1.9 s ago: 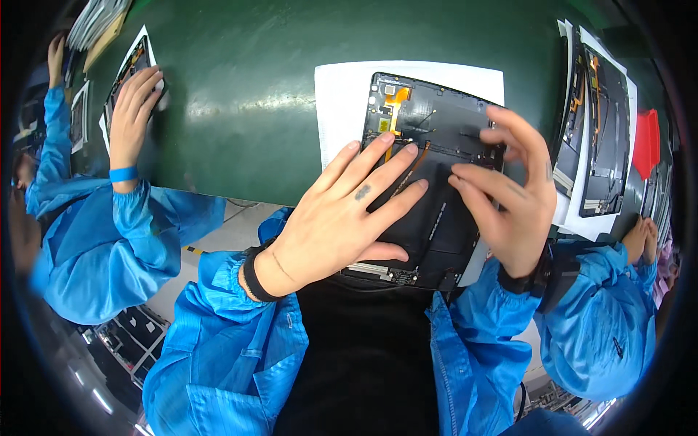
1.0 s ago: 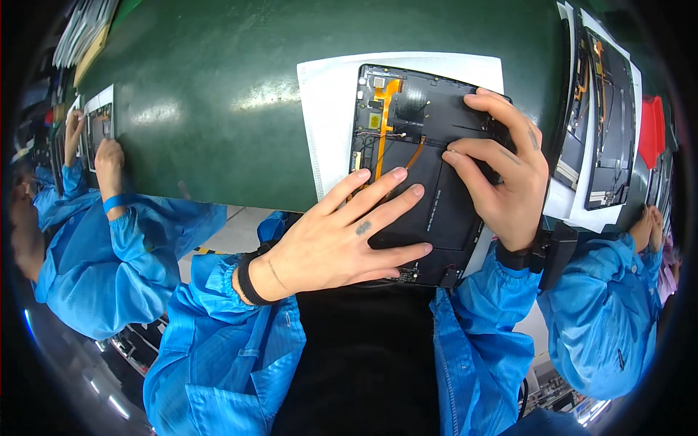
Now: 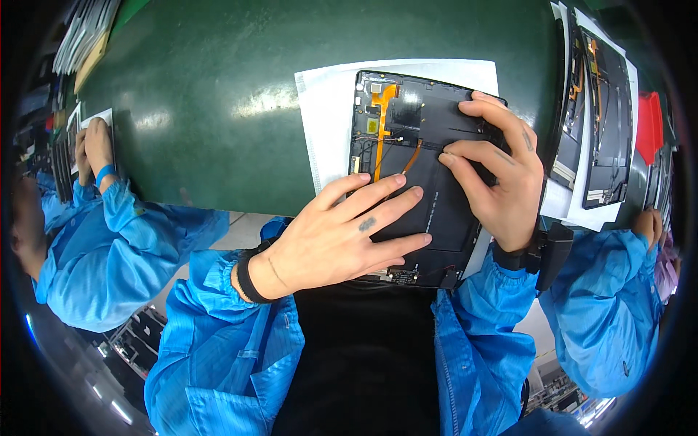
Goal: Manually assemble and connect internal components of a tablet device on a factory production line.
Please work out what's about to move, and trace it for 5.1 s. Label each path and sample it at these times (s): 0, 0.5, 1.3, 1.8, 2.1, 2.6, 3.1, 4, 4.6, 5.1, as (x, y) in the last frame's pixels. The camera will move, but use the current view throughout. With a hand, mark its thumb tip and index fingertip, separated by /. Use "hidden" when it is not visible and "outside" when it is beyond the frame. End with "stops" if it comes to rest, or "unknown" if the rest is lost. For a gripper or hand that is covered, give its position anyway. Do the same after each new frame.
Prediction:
black tablet chassis with white sheet: (417, 177) (417, 177) (417, 177) (420, 179) (403, 185) (314, 111) (218, 72) stops
black tablet chassis with white sheet: (607, 118) (607, 118) (607, 118) (607, 118) (607, 118) (607, 118) (610, 124) (530, 132) (413, 193) (407, 183)
thin copper flex cable: hidden hidden hidden hidden hidden hidden hidden (501, 121) (393, 203) (386, 228)
left hand: (393, 266)/(425, 243) (399, 246)/(428, 204) (409, 223)/(436, 168) (354, 314)/(352, 294) (316, 248)/(331, 222) (226, 169)/(238, 157) (155, 147)/(130, 121) (485, 198)/(484, 118) (341, 250)/(348, 212) (378, 251)/(401, 249)
right hand: (455, 159)/(458, 151) (452, 160)/(455, 152) (476, 138)/(461, 117) (479, 139)/(468, 121) (474, 213)/(481, 202) (565, 227)/(581, 209) (557, 213)/(567, 206) (418, 305)/(440, 296) (424, 168)/(429, 152) (397, 268)/(392, 257)

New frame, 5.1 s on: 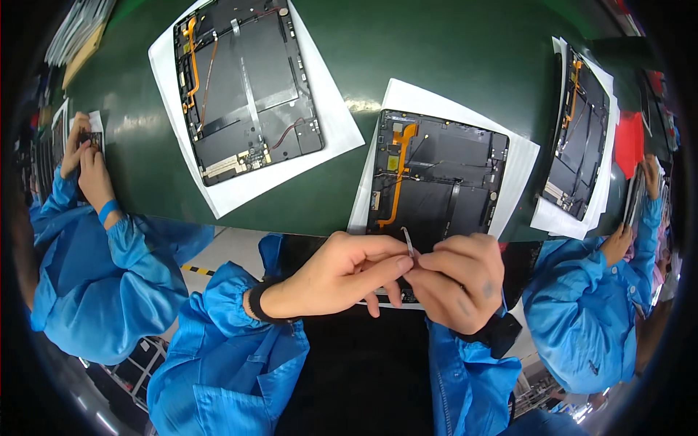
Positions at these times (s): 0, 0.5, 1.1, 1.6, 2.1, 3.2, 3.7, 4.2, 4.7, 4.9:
thin copper flex cable: (409, 242) (404, 239) (396, 245) (398, 245) hidden (416, 210) (419, 207) (422, 205) stops
left hand: (401, 262)/(417, 259) (390, 264)/(406, 256) (374, 270)/(389, 263) (390, 271)/(392, 263) (376, 260)/(389, 231) (374, 263)/(402, 231) (396, 240)/(421, 201) (391, 231)/(420, 185) (421, 240)/(424, 223) (413, 249)/(419, 244)
right hand: (417, 276)/(419, 268) (411, 259)/(413, 246) (467, 230)/(471, 228) (494, 265)/(504, 248) (419, 254)/(424, 243) (436, 189)/(446, 182) (440, 184)/(449, 176) (560, 227)/(567, 219) (451, 198)/(465, 177) (451, 186)/(459, 175)

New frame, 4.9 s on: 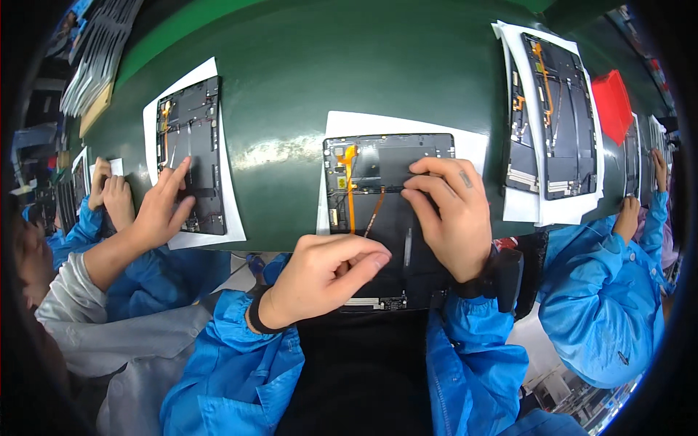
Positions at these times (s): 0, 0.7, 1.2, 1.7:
left hand: (375, 258)/(383, 253) (399, 276)/(408, 264) (403, 277)/(407, 259) (399, 274)/(404, 257)
right hand: (412, 196)/(415, 183) (409, 283)/(415, 266) (413, 269)/(415, 257) (414, 256)/(410, 248)

